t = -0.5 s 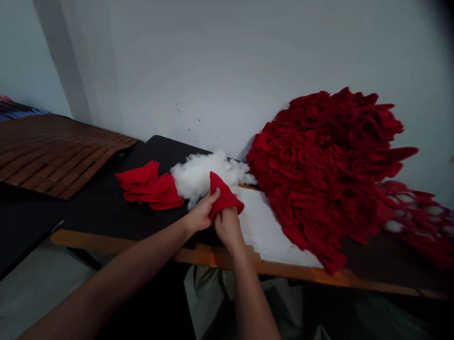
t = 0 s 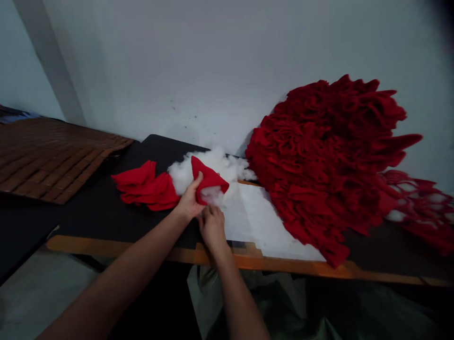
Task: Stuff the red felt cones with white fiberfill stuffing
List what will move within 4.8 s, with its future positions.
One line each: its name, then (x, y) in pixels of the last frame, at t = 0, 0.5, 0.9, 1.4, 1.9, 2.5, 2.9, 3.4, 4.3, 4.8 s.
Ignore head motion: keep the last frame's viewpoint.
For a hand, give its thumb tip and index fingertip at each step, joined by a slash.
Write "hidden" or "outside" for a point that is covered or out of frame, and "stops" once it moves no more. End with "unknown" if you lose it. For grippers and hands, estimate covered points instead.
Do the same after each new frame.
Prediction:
red felt cone: (208, 179) (216, 191) (226, 194) (230, 197) (239, 199) (232, 201) stops
tuft of white fiberfill: (211, 195) (228, 224) (227, 219) (226, 214) (235, 215) (230, 216) (225, 207) (227, 208) stops
left hand: (203, 172)/(214, 172) (216, 185)/(219, 187) (222, 190)/(230, 191) (227, 194)/(232, 193) (235, 215)/(237, 195) (217, 206)/(223, 203) (225, 210)/(228, 195) (223, 211)/(225, 198) (224, 206)/(230, 199) (227, 206)/(226, 194)
right hand: (203, 214)/(201, 206) (233, 236)/(227, 224) (220, 211)/(212, 206) (236, 210)/(251, 193) (249, 212)/(246, 200) (242, 210)/(240, 204) (239, 206)/(246, 198) (240, 210)/(245, 201) (232, 213)/(235, 199) (241, 209)/(243, 202)

